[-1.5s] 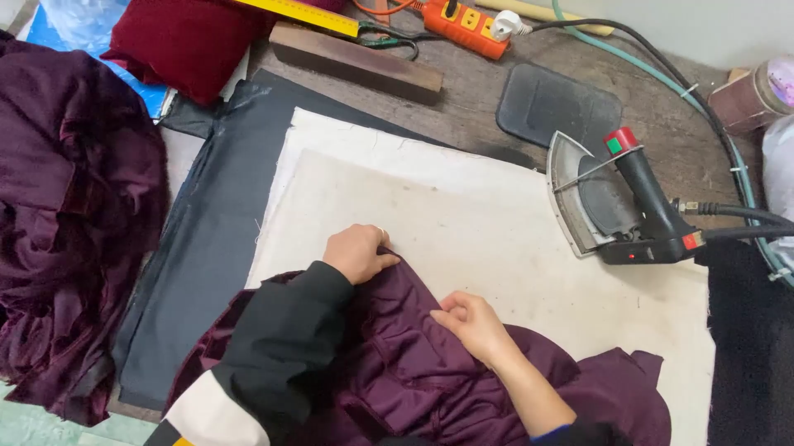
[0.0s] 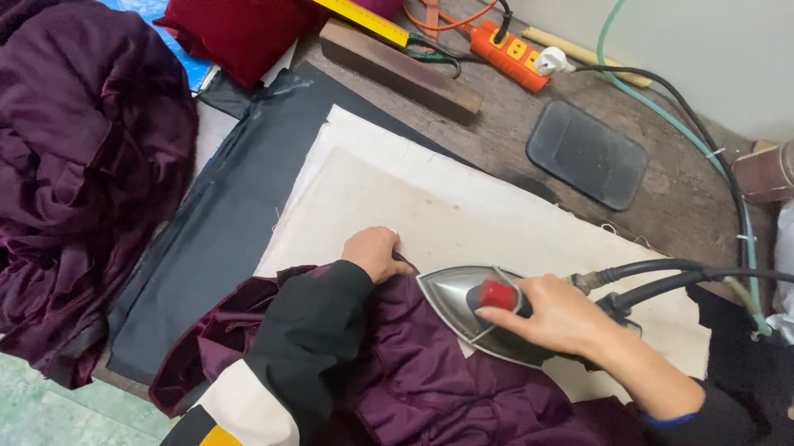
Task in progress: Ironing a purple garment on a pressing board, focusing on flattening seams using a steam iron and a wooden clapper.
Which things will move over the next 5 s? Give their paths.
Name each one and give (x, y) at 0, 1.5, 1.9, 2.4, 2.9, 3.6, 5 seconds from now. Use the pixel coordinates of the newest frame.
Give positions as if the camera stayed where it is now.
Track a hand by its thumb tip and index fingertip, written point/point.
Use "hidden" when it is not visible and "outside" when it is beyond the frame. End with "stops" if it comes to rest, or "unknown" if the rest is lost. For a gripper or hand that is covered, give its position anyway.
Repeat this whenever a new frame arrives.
steam iron: (515, 316) (505, 250) (607, 233) stops
purple garment: (422, 378) (391, 363) (400, 375) (413, 386) (419, 404) (416, 423) (468, 444)
left hand: (409, 271)/(393, 257) (342, 243)/(338, 231) (344, 234)/(342, 233) (222, 229)/(210, 200) (355, 322)/(360, 314) (306, 248)/(302, 257) (487, 321)/(508, 326)
right hand: (479, 310)/(508, 319) (465, 225)/(497, 241) (605, 168)/(619, 215) (619, 407)/(613, 401) outside outside/(604, 442) outside

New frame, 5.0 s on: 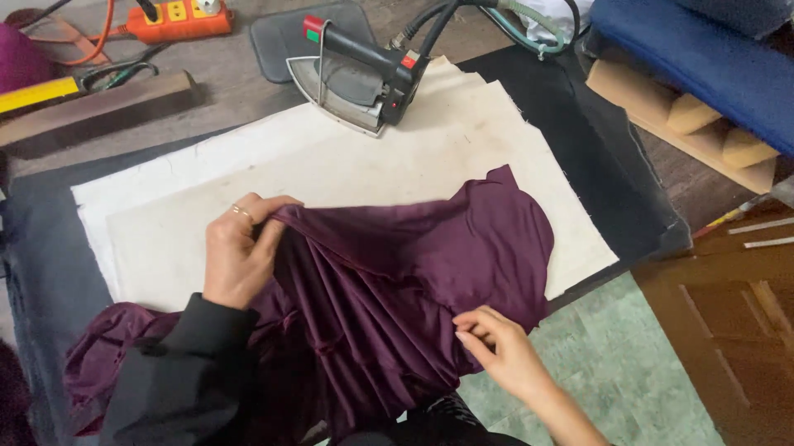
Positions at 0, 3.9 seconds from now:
purple garment: (378, 304) (299, 291)
left hand: (280, 216)/(295, 204) outside
right hand: (461, 333)/(456, 325) (496, 154)/(499, 161)

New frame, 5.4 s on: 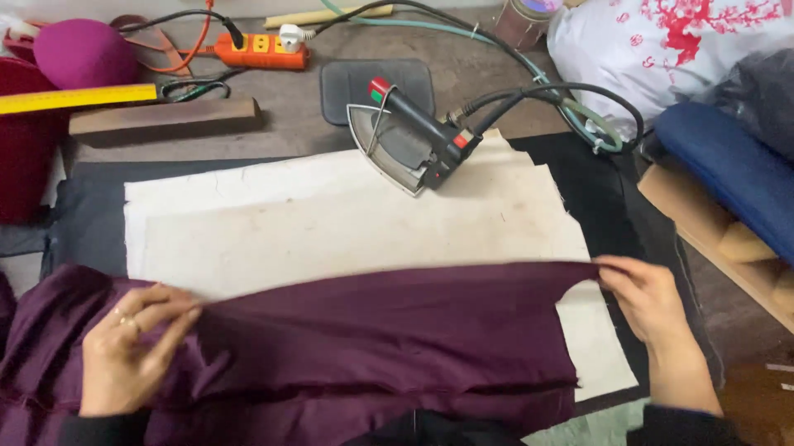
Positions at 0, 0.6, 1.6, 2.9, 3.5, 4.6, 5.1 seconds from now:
steam iron: (407, 139) (407, 139) (407, 139) (401, 145) (510, 240) (372, 267) (463, 174)
purple garment: (335, 359) (357, 333) (318, 329) (324, 324) (319, 335) (280, 369) (299, 358)
left hand: (196, 314)/(196, 305) (242, 261)/(240, 262) (412, 291)/(406, 256) (335, 278)/(322, 252) (335, 278)/(322, 252) (229, 292)/(233, 270) (244, 265)/(240, 253)
right hand: (602, 272)/(595, 260) (535, 235)/(535, 227) (447, 275)/(446, 242) (372, 118)/(408, 138) (492, 249)/(531, 240) (327, 279)/(369, 262) (417, 140)/(465, 130)

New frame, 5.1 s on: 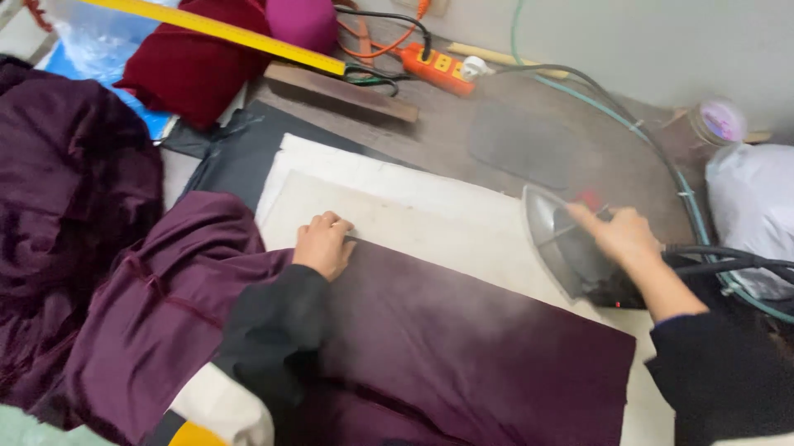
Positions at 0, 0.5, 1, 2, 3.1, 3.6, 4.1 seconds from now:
steam iron: (589, 254) (574, 218) stops
purple garment: (360, 347) (352, 359) (383, 381) (407, 398) (401, 358) (394, 351) (409, 363)
left hand: (351, 242)/(350, 230) (395, 268)/(394, 267) (364, 307)/(359, 282) (296, 223)/(305, 229) (336, 236)/(323, 236) (460, 319)/(456, 292) (459, 306)/(458, 298)
right hand: (566, 206)/(608, 215) (463, 262)/(470, 210) (602, 328)/(596, 321) (622, 421)/(617, 409) (616, 342)/(620, 344) (586, 183)/(597, 184) (526, 352)/(532, 347)

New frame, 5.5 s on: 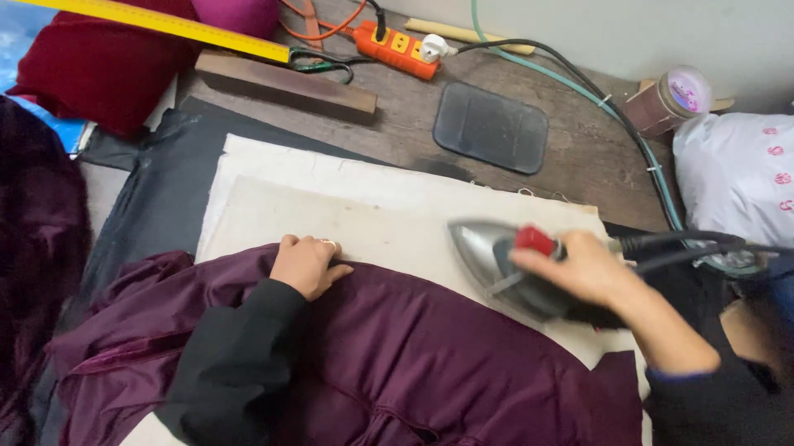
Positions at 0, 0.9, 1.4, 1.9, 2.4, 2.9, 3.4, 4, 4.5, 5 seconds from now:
steam iron: (536, 275) (384, 282) (486, 260) (535, 208) stops
purple garment: (360, 359) (325, 363) (335, 360) (333, 375) (376, 404) (394, 431) (377, 445) (371, 406) (384, 364) (370, 351)
left hand: (347, 271)/(336, 264) (268, 241)/(253, 239) (258, 244)/(243, 246) (284, 264)/(278, 267) (228, 344)/(224, 324) (234, 359)/(228, 354) (124, 313)/(126, 311) (151, 276)/(140, 265) (267, 228)/(254, 231) (267, 246)/(250, 252)
right hand: (512, 259)/(547, 278) (335, 280)/(380, 273) (436, 237)/(479, 250) (487, 169)/(510, 148) (489, 327)/(487, 323) (557, 354)/(555, 351) (616, 339)/(618, 336) (594, 387)/(582, 379) (528, 323)/(534, 318) (522, 159)/(526, 184)

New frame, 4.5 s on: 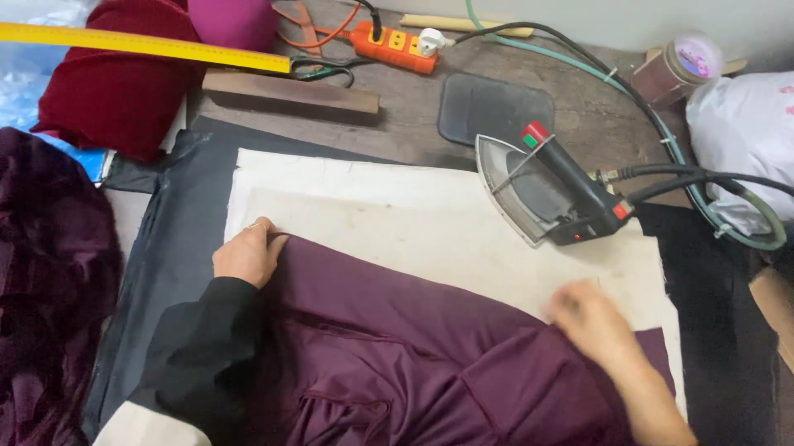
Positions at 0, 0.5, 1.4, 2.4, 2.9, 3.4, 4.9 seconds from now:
steam iron: (548, 192) (548, 189) (376, 286) (522, 190) stops
purple garment: (409, 359) (394, 347) (363, 366) (358, 381) (354, 418) (367, 415) (361, 405)
left hand: (283, 236)/(272, 240) (285, 253)/(269, 261) (285, 243)/(268, 245) (301, 291)/(309, 281) (245, 386)/(222, 379) (269, 344)/(262, 333) (74, 325)/(96, 304)
right hand: (550, 308)/(556, 303) (529, 144)/(536, 168) (331, 285)/(372, 278) (422, 266)/(429, 210) (426, 366)/(429, 368) (417, 359)/(412, 360) (466, 320)/(466, 323)

